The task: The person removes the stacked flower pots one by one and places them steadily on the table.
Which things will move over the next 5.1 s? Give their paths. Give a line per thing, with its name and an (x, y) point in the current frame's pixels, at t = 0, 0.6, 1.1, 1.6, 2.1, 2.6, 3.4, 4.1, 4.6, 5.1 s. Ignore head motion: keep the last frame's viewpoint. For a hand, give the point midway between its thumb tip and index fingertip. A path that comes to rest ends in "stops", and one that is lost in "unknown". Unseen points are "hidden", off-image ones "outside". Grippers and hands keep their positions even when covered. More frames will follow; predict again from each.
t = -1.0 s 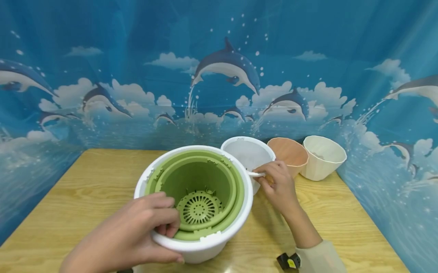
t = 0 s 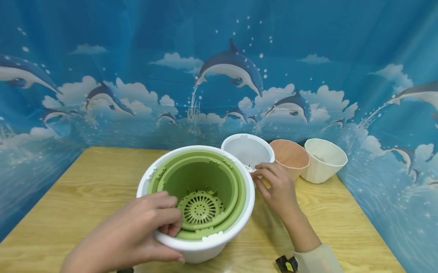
medium green flower pot: (198, 194) (198, 194) (198, 194) (198, 194) (205, 193) (215, 195) (216, 195) (219, 193) (223, 191) (224, 191)
large green flower pot with label: (197, 197) (197, 198) (197, 197) (197, 197) (204, 197) (215, 198) (215, 198) (213, 200) (200, 227) (201, 228)
large white flower pot: (196, 204) (196, 204) (196, 204) (196, 204) (204, 204) (215, 205) stops
left hand: (176, 251) (176, 252) (176, 252) (177, 251) (178, 244) (180, 232) stops
right hand: (253, 177) (249, 176) (249, 180) (226, 213) (227, 221) (226, 231) (226, 232) (230, 223) (235, 223) (233, 219)

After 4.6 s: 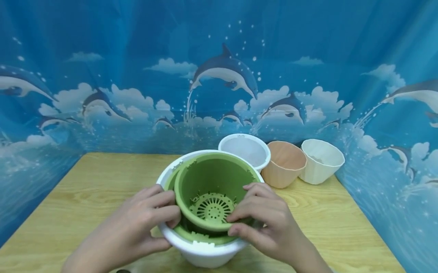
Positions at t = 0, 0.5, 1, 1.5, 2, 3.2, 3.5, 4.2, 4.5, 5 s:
medium green flower pot: (216, 195) (217, 195) (218, 194) (220, 191) (225, 182) (271, 149) (292, 143) (317, 137) (324, 146) (320, 167)
large green flower pot with label: (195, 231) (196, 233) (195, 232) (195, 234) (201, 231) (211, 205) (212, 202) stops
right hand: (228, 227) (227, 223) (230, 216) (238, 209) (246, 210) (300, 192) (315, 187) (321, 167) stops

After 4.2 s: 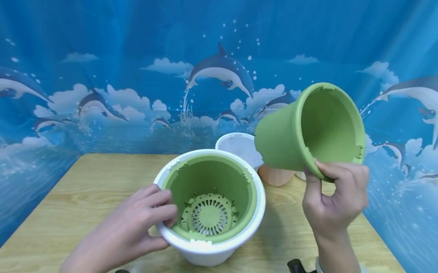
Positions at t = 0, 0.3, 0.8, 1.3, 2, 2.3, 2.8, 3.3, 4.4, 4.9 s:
medium green flower pot: (311, 134) (319, 143) (315, 164) (307, 182) (305, 195) (305, 195) (316, 197) (319, 194) stops
right hand: (315, 164) (316, 160) (316, 162) (305, 169) (302, 175) (300, 179) (297, 194) (298, 193) (247, 190) (218, 240)

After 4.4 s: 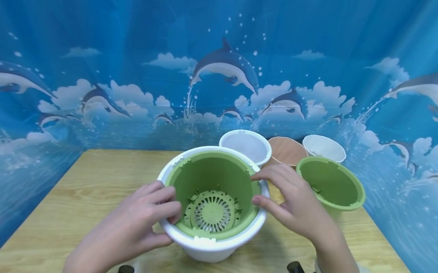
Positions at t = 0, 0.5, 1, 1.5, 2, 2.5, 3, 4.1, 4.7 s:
large white flower pot: (212, 204) (212, 204) (212, 204) (211, 205) (211, 205) (211, 205) (210, 206) (208, 212) (206, 214)
left hand: (177, 232) (177, 232) (177, 233) (177, 242) (174, 241) (174, 243) (171, 244) stops
right hand: (252, 189) (223, 238) (224, 241) (224, 242) (225, 242) (225, 242) (225, 242) (234, 231) (233, 221)

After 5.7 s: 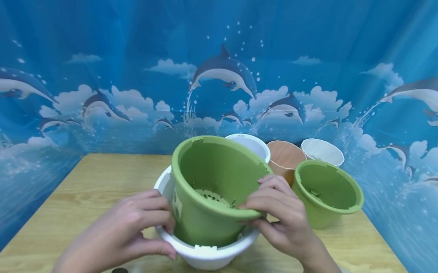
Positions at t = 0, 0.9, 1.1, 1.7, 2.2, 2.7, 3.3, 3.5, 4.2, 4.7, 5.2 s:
large green flower pot with label: (219, 190) (231, 168) (233, 163) (246, 155) (263, 149) (280, 145) (273, 160) (272, 168) (261, 183) (258, 188) (258, 196)
large white flower pot: (203, 227) (194, 220) (194, 216) (192, 210) (189, 206) (179, 201) (154, 192) stops
left hand: (175, 248) (177, 250) (176, 249) (177, 247) (177, 246) (175, 241) (168, 220) stops
right hand: (241, 216) (264, 212) (271, 212) (290, 207) (311, 202) (321, 192) (315, 181) (306, 181) (278, 185) (267, 188) (259, 193)

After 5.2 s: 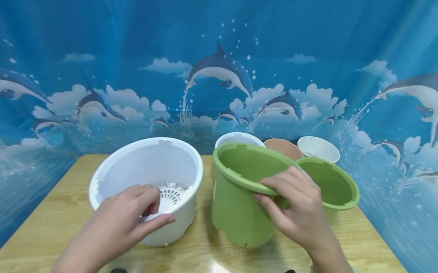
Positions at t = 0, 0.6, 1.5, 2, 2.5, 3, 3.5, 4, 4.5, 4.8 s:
large green flower pot with label: (253, 193) (249, 205) (245, 211) (246, 215) (257, 215) (268, 211) (272, 208) stops
large white flower pot: (148, 190) (147, 190) (148, 191) (148, 191) (148, 190) (148, 191) (148, 191) (150, 192) (158, 191) (167, 188)
left hand: (165, 216) (164, 217) (165, 216) (165, 216) (165, 217) (164, 217) (166, 217) (176, 218) (181, 220) (186, 217)
right hand: (254, 191) (247, 199) (242, 222) (244, 257) (256, 255) (263, 248) (269, 241) (270, 238) stops

